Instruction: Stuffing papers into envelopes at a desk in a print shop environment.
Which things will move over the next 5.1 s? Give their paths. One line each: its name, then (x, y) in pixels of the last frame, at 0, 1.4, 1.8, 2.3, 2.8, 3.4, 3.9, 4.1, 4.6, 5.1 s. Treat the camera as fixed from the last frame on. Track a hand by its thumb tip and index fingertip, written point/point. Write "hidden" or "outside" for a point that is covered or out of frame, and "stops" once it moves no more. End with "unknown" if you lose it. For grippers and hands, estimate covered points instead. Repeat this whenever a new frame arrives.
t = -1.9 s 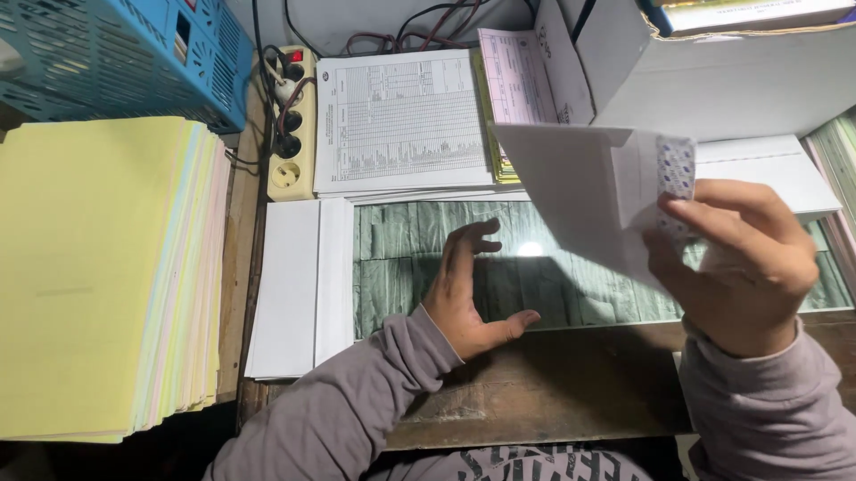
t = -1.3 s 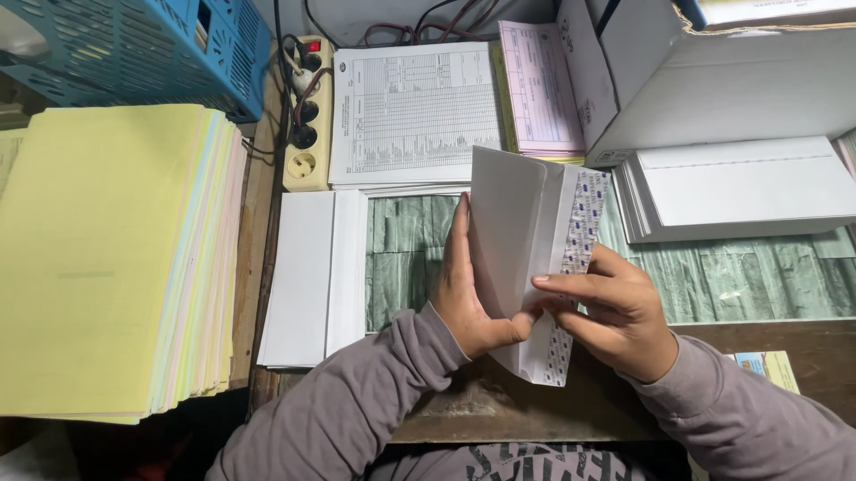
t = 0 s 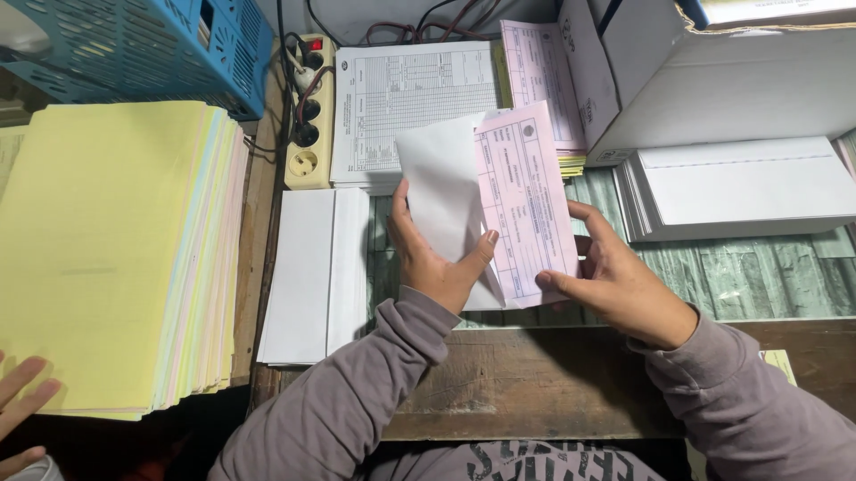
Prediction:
white envelope: (448, 207) (462, 215) (460, 213) (453, 201) (449, 193) (313, 211) (312, 266) (307, 272) stops
pink printed slip: (527, 204) (521, 87) (533, 83) stops
white envelope: (746, 180) (746, 180) (746, 180) (746, 180) (746, 180) (746, 180) (746, 180) (746, 180) (746, 180) (777, 181)
left hand: (493, 235)/(402, 178) (460, 231)/(421, 179) (457, 233)/(416, 181) (423, 233)/(388, 179) (471, 232)/(398, 165) (357, 269)/(291, 213) (345, 290)/(299, 248) (408, 284)/(341, 219) (555, 353)/(559, 279) (543, 325)/(540, 261)
right hand: (536, 272)/(548, 194) (549, 162)/(548, 112) (490, 153)/(499, 135) (526, 153)/(532, 139) (495, 211)/(466, 193) (544, 296)/(515, 224) (540, 303)/(512, 254) (588, 254)/(585, 233) (664, 203)/(678, 178) (685, 189)/(685, 164)

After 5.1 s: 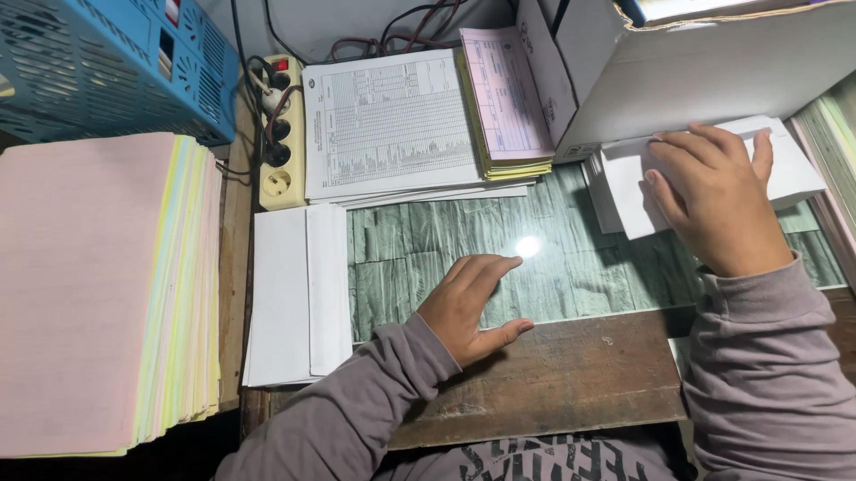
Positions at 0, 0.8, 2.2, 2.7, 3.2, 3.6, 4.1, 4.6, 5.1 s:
white envelope: (709, 176) (495, 267) (424, 222) (447, 233) (447, 230) (445, 225) (439, 225) (406, 190) (348, 209)
pink two-part receipt: hidden hidden (521, 206) (506, 136) (498, 93) (493, 84) (499, 92) stops
left hand: (527, 325)/(519, 261) (515, 342)/(438, 208) (481, 260)/(376, 200) (432, 251)/(382, 208) (434, 250)/(392, 205) (437, 247)/(391, 196) (432, 245)/(387, 196) (412, 234)/(378, 205) (398, 289)/(295, 223)
right hand: (653, 180)/(652, 155) (522, 326)/(517, 285) (560, 222)/(548, 207) (535, 181)/(550, 100) (526, 123)/(512, 102) (499, 156)/(486, 132) (493, 156)/(468, 137) (467, 203)/(463, 159) (457, 295)/(428, 235)

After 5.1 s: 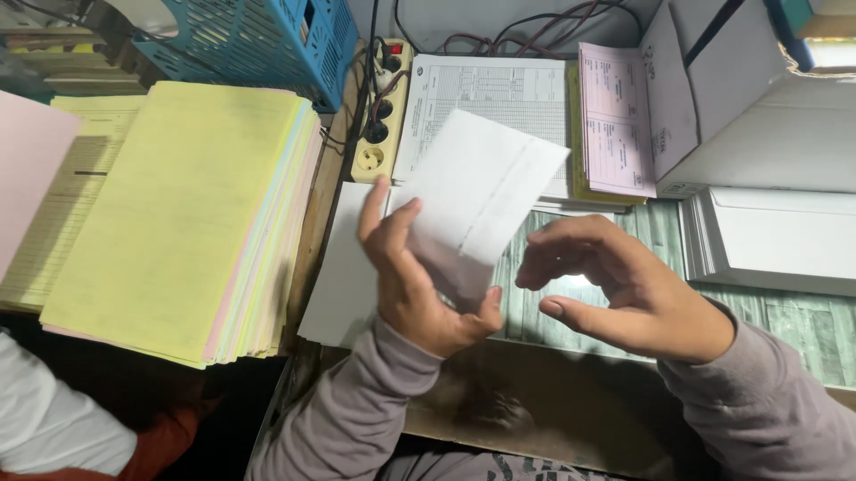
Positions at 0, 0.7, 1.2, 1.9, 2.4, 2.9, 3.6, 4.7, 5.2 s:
white envelope: (476, 203) (368, 264) stops
white envelope: (786, 234) (786, 234) (786, 234) (851, 237) (719, 211) (575, 267) (563, 248) (504, 211) (506, 218)
pink slip with black label: hidden hidden hidden hidden hidden hidden (563, 284) (589, 226) (638, 120)
left hand: (496, 290)/(414, 205) (395, 300)/(349, 243) (506, 320)/(479, 256) (575, 341)/(584, 317) (582, 335)/(564, 243) (573, 335)/(516, 206) (558, 309)/(492, 194) (535, 263)/(455, 190) (522, 252)/(452, 190)
right hand: (549, 311)/(534, 245) (558, 330)/(539, 312) (749, 226)/(767, 218) (766, 234)/(765, 211) (773, 262)/(805, 259) (589, 346)/(612, 290) (602, 296)/(593, 275) (590, 298)/(604, 251) (641, 189)/(672, 151)

